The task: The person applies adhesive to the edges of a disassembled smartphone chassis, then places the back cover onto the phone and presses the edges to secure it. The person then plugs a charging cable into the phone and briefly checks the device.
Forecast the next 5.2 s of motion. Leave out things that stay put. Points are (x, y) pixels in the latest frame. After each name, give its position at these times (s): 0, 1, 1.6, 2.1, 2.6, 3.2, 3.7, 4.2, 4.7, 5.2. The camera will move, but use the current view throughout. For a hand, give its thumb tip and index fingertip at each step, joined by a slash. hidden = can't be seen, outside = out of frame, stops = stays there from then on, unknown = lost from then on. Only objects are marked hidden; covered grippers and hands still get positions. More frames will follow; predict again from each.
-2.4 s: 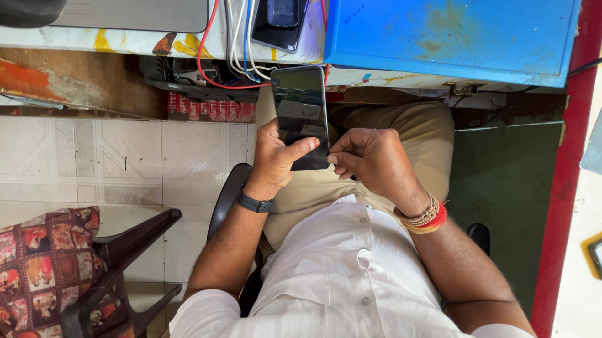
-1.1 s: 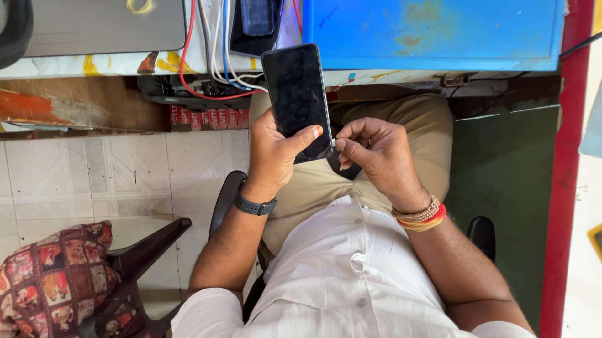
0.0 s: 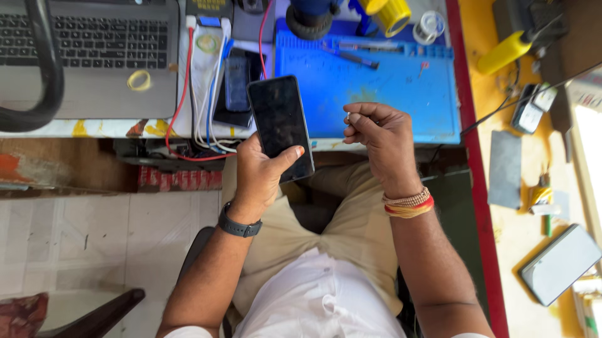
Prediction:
light blue smartphone: (280, 129) (294, 126) (299, 127) (298, 124) (276, 156) (294, 198) (262, 191) (248, 186) (223, 185) (285, 206)
small SIM card tray: (347, 119) (324, 135) (321, 136) (326, 137) (375, 97) stops
thin yellowish rubber band: hidden hidden hidden hidden hidden hidden hidden hidden (255, 163) (310, 212)
left hand: (299, 149)/(293, 131) (319, 148)/(310, 128) (317, 149)/(308, 132) (316, 148)/(302, 133) (289, 172)/(284, 156) (285, 220)/(276, 209) (267, 210)/(267, 192) (256, 204)/(255, 188) (234, 201)/(241, 171) (293, 226)/(297, 203)
right hand: (353, 114)/(349, 109) (329, 135)/(331, 128) (331, 134)/(331, 128) (335, 128)/(334, 126) (375, 87)/(379, 83) (293, 167)/(295, 146) (204, 51)/(207, 41) (201, 21)/(206, 19) (269, 156)/(268, 156) (316, 208)/(318, 208)

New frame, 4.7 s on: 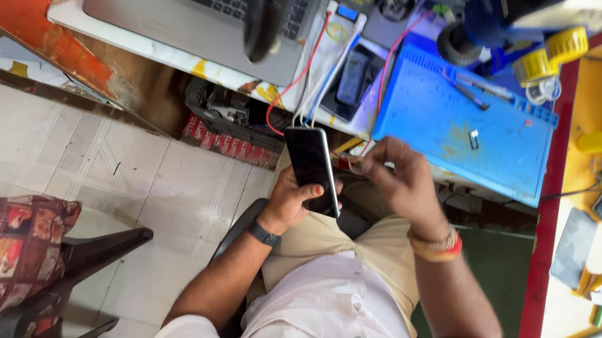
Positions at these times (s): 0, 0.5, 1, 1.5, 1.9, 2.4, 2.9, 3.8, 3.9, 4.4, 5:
light blue smartphone: (312, 171) (360, 211) (382, 200) (402, 192) (407, 217) (405, 153) (413, 124) (437, 233) (435, 235) (428, 243) (407, 237)
thin yellowish rubber band: (354, 161) (381, 225) (405, 237) (425, 218) (440, 213) (407, 167) (450, 226) (497, 252) (494, 249) (460, 248) (411, 207)
left hand: (321, 189)/(331, 164) (363, 232)/(370, 212) (385, 220)/(389, 201) (408, 213)/(407, 197) (410, 237)/(410, 225) (410, 165)/(408, 152) (421, 124)/(420, 111) (428, 254)/(435, 240) (425, 252)/(432, 239) (412, 240)/(420, 234) (408, 228)/(422, 232)
right hand: (371, 160)/(370, 160) (388, 223)/(389, 224) (453, 240)/(442, 227) (412, 256)/(413, 198) (415, 232)/(439, 173) (402, 245)/(408, 232) (497, 273)/(520, 280) (455, 265)/(490, 219) (452, 262)/(486, 219) (446, 262)/(452, 244) (423, 271)/(415, 254)

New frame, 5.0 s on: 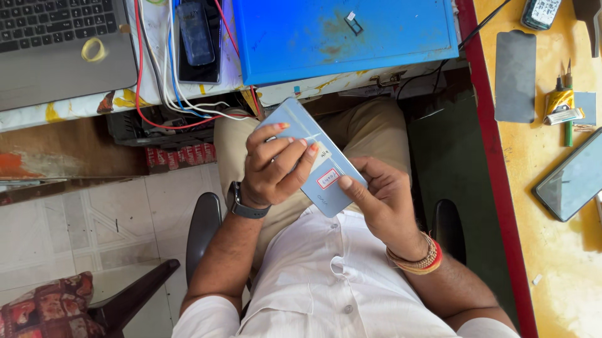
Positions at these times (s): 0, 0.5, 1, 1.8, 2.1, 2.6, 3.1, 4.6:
light blue smartphone: (313, 157) (313, 152) (323, 161) (317, 159) (316, 180) (304, 152) (276, 151) (225, 139)
thin yellowish rubber band: (301, 126) (305, 126) (324, 141) (311, 142) hidden hidden hidden hidden
left hand: (312, 148)/(317, 146) (280, 158)/(292, 141) (305, 163)/(313, 159) (278, 158)/(277, 134) (308, 181)/(302, 164) (303, 158)/(300, 146) (284, 141)/(275, 126) (232, 134)/(225, 115)
right hand: (343, 181)/(336, 169) (349, 168)/(339, 158) (340, 167)/(337, 161) (345, 165)/(340, 161) (331, 171)/(328, 162) (325, 140)/(325, 134) (292, 137)/(290, 127) (245, 140)/(247, 134)

